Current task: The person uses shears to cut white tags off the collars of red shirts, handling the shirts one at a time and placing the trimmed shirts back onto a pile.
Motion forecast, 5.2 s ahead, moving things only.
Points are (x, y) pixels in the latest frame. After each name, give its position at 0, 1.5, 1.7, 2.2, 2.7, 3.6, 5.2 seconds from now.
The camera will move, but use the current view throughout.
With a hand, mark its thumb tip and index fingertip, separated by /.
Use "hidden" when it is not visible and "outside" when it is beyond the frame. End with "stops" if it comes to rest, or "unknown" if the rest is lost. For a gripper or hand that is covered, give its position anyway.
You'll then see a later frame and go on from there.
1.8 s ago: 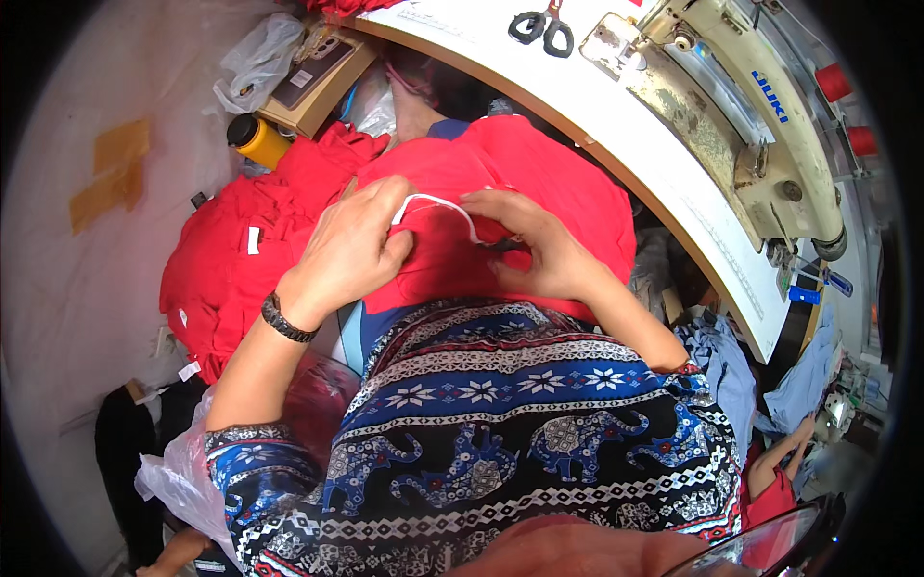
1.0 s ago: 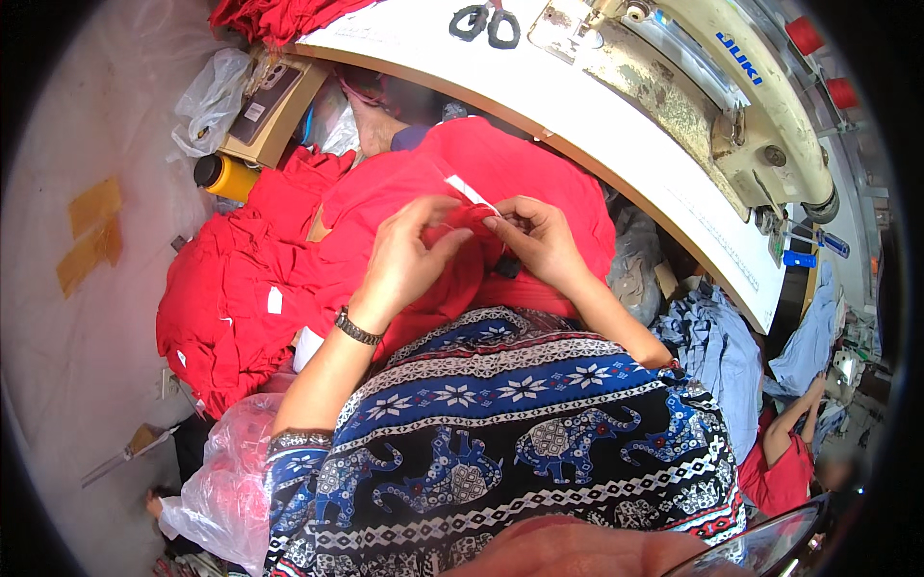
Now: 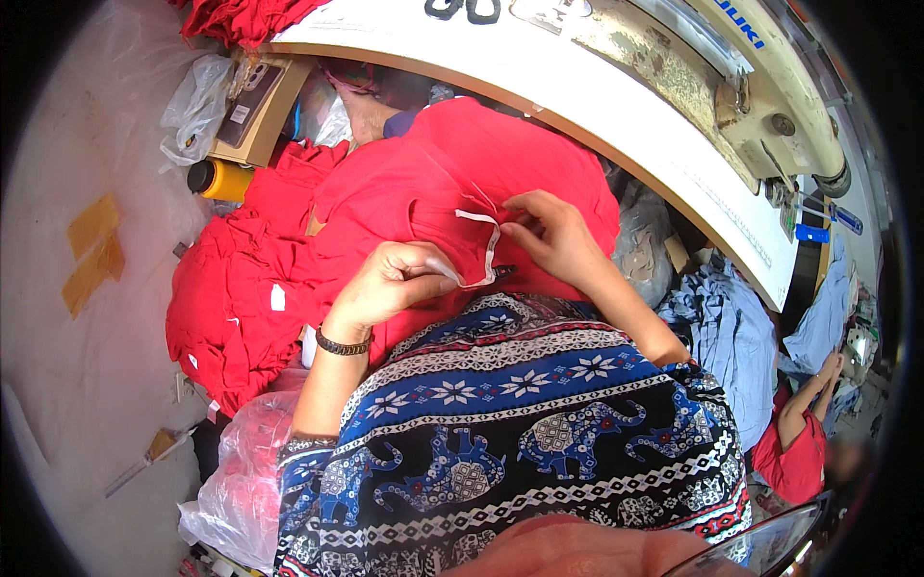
black-handled shears: (463, 6) (463, 6) (463, 6) (463, 6) (463, 6) (463, 6) (371, 264)
red shirt: (419, 224) (411, 248) (399, 242) (423, 227) (415, 239) (428, 235) (399, 236)
white tag strip: (440, 268) (370, 231) (323, 214) (368, 169) (382, 179) (402, 188) (408, 172)
left hand: (442, 290)/(449, 287) (405, 222)/(381, 228) (365, 208)/(312, 198) (402, 185)/(362, 171) (421, 196)/(385, 177) (427, 195)/(426, 180) (369, 310)/(356, 284)
right hand: (511, 225)/(511, 211) (435, 230)/(439, 205) (435, 244)/(441, 216) (460, 219)/(456, 138) (421, 208)/(411, 181) (449, 198)/(442, 189) (432, 194)/(420, 197)

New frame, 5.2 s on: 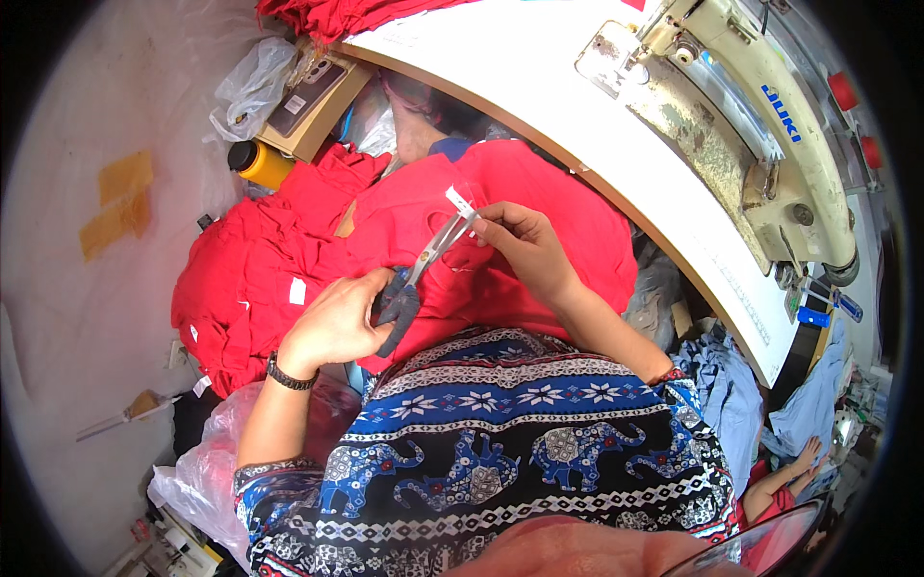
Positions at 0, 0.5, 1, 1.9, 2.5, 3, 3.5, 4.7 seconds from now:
black-handled shears: (411, 281) (417, 280) (372, 290) (94, 321) (286, 206) (250, 288) (283, 291) (423, 197)
red shirt: (440, 260) (451, 261) (442, 255) (444, 173) (247, 279) stops
red shirt: hidden hidden hidden hidden (434, 269) (434, 269) (434, 269) (509, 254)
white tag strip: (458, 201) (463, 200) (398, 203) hidden hidden hidden hidden hidden
left hand: (396, 322)/(388, 296) (410, 313)/(403, 290) (405, 298)/(382, 285) (72, 238)/(77, 174) (309, 215)/(290, 217) (269, 297)/(255, 300) (288, 302)/(273, 299) (426, 231)/(417, 208)
right hand: (478, 227)/(466, 227) (481, 227)/(473, 232) (480, 225)/(457, 200) (825, 195)/(820, 151) (579, 284)/(582, 242) (617, 273)/(615, 259) (539, 270)/(531, 265) (627, 293)/(622, 277)

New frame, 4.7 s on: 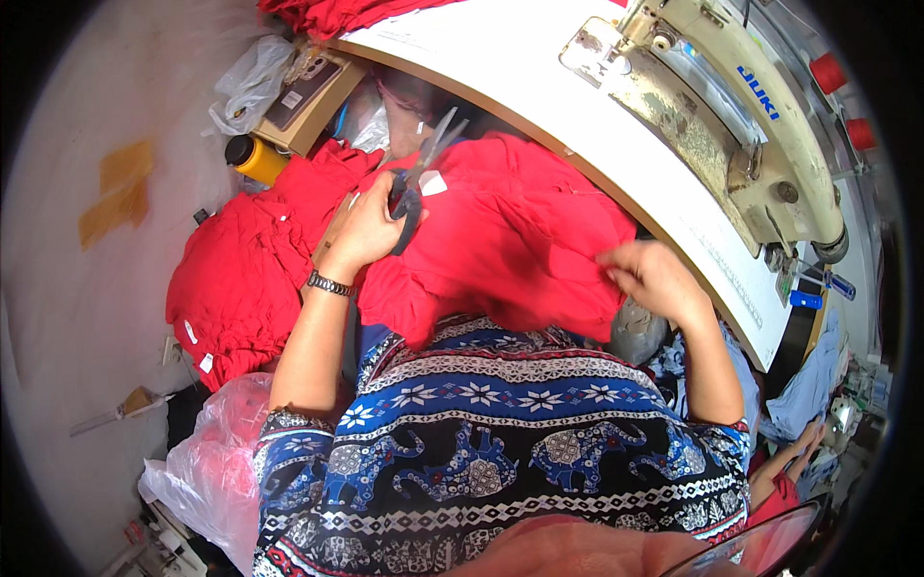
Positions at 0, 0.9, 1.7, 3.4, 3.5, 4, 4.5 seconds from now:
black-handled shears: (416, 176) (374, 186) (443, 173) (514, 218) (493, 205) (411, 200) (418, 186)
red shirt: (498, 238) (475, 239) (490, 240) (465, 234) (469, 244) (455, 243) (450, 250)
left hand: (417, 215)/(408, 193) (398, 234)/(386, 211) (472, 206)/(442, 195) (495, 232)/(497, 212) (498, 238)/(497, 215) (443, 234)/(426, 204) (463, 226)/(446, 203)
right hand: (614, 272)/(609, 256) (542, 279)/(534, 273) (465, 147)/(467, 138) (559, 271)/(564, 259) (555, 263)/(559, 246) (512, 230)/(517, 207) (496, 221)/(495, 204)

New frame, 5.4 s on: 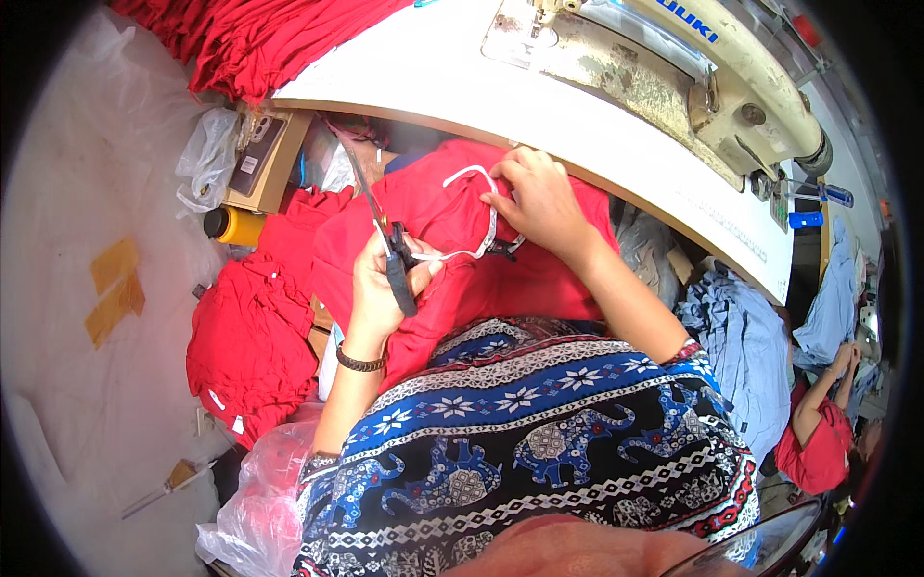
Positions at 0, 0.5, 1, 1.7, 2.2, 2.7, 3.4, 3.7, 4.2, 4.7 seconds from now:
black-handled shears: (387, 235) (357, 234) (366, 231) (374, 256) (375, 246) (385, 241) (362, 209) (391, 255) (402, 256) (367, 252)
red shirt: (440, 245) (416, 272) (417, 281) (426, 280) (427, 279) (431, 281) (425, 264) (425, 255) (426, 266) (415, 264)
white tag strip: (456, 176) (446, 217) (398, 195) (381, 226) (390, 224) (402, 220) (416, 201) (461, 176) (436, 185) (296, 272)
left hand: (436, 267)/(416, 257) (420, 252)/(396, 241) (423, 251)/(395, 238) (420, 250)/(390, 245) (422, 247)/(394, 239) (427, 245)/(396, 231) (410, 221)/(384, 210) (386, 295)/(378, 272) (400, 285)/(379, 280) (378, 281)/(356, 262)
right hand: (491, 186)/(501, 176) (440, 220)/(437, 206) (437, 249)/(418, 208) (442, 235)/(407, 201) (443, 237)/(421, 205) (442, 237)/(416, 209) (446, 214)/(442, 211) (461, 192)/(450, 192) (449, 203)/(440, 205) (449, 198)/(434, 192)

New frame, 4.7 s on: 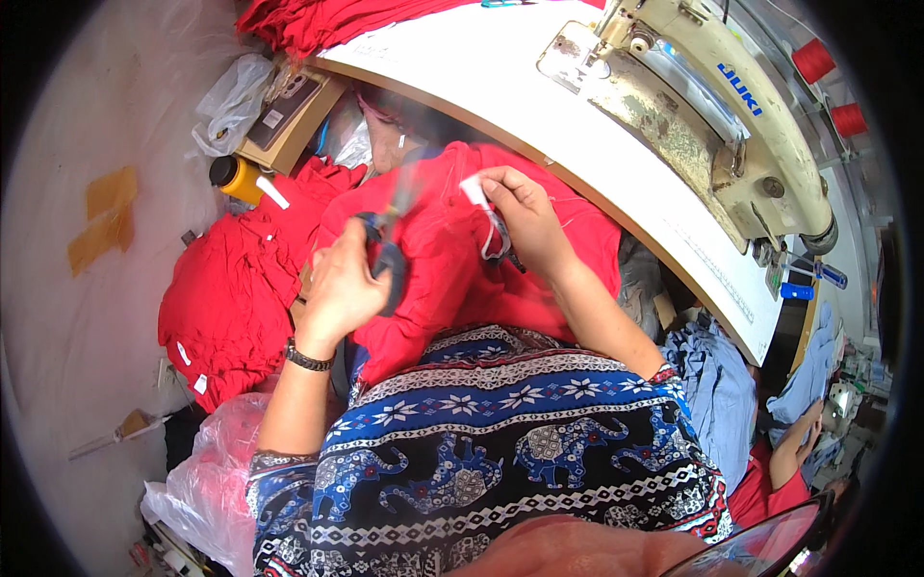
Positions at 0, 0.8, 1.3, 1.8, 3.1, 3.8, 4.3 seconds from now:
black-handled shears: (385, 231) (411, 300) (124, 208) hidden (245, 300) (158, 282) (51, 330)
red shirt: (433, 252) (415, 235) (316, 181) (350, 112) (229, 298) (216, 295) (222, 281)
left hand: (391, 262)/(372, 238) (401, 323)/(394, 314) (174, 209)/(159, 202) unknown
right hand: (480, 196)/(468, 187) (513, 110)/(497, 112) (470, 159)/(464, 142) unknown

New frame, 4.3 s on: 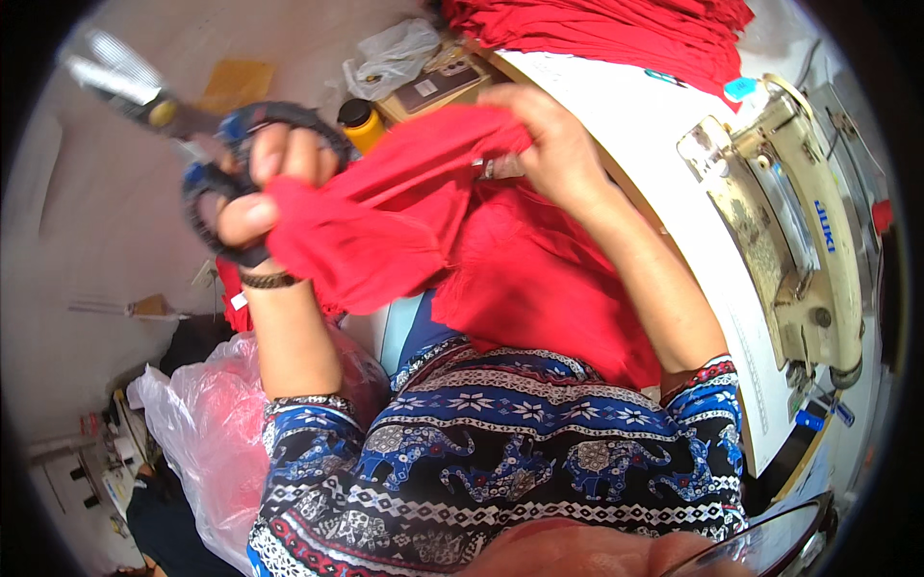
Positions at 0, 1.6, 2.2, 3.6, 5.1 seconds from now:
black-handled shears: (195, 137) (112, 89) (496, 215) (513, 268) (541, 274)
red shirt: (397, 202) hidden (378, 230) stops
red shirt: (541, 288) (377, 74) (512, 277) (511, 267) (500, 253)
left hand: (268, 230)/(259, 177) (145, 135)/(196, 47) (505, 246)/(493, 240) (492, 298)/(494, 281) (552, 321)/(545, 306)
right hand: (507, 134)/(487, 107) (779, 30)/outside (585, 314)/(596, 312) (581, 285)/(576, 271) (594, 279)/(592, 270)

